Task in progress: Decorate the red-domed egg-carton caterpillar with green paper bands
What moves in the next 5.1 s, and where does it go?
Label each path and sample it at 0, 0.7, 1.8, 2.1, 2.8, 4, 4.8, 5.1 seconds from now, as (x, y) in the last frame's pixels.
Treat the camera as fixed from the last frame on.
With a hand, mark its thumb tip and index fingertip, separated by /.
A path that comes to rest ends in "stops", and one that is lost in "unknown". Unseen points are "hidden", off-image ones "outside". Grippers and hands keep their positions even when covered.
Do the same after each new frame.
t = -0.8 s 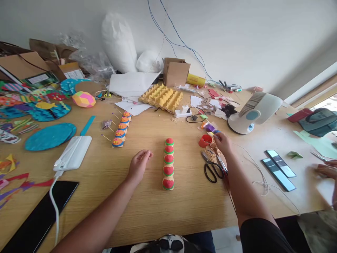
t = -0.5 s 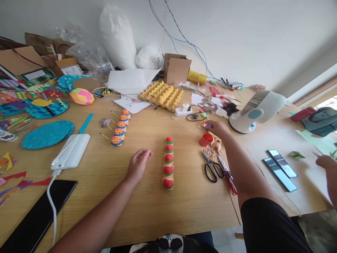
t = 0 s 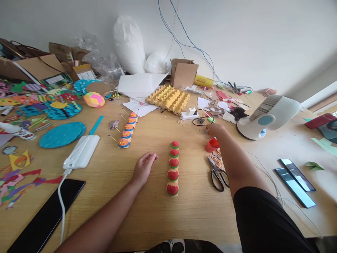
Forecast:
orange clay in clear plastic bag: hidden hidden (186, 164) (184, 166) (184, 169) (184, 173) (189, 173) (190, 173)
thin blue sculpting tool: hidden hidden (180, 192) (183, 190) (191, 187) (181, 200) (197, 170) (198, 172)
left hand: (155, 154)/(157, 157) (155, 153)/(156, 156) (177, 172)/(177, 171) (178, 177)/(178, 179) (180, 181)/(183, 181) (173, 176)/(174, 179) (176, 173)/(176, 170) (177, 176)/(181, 173)

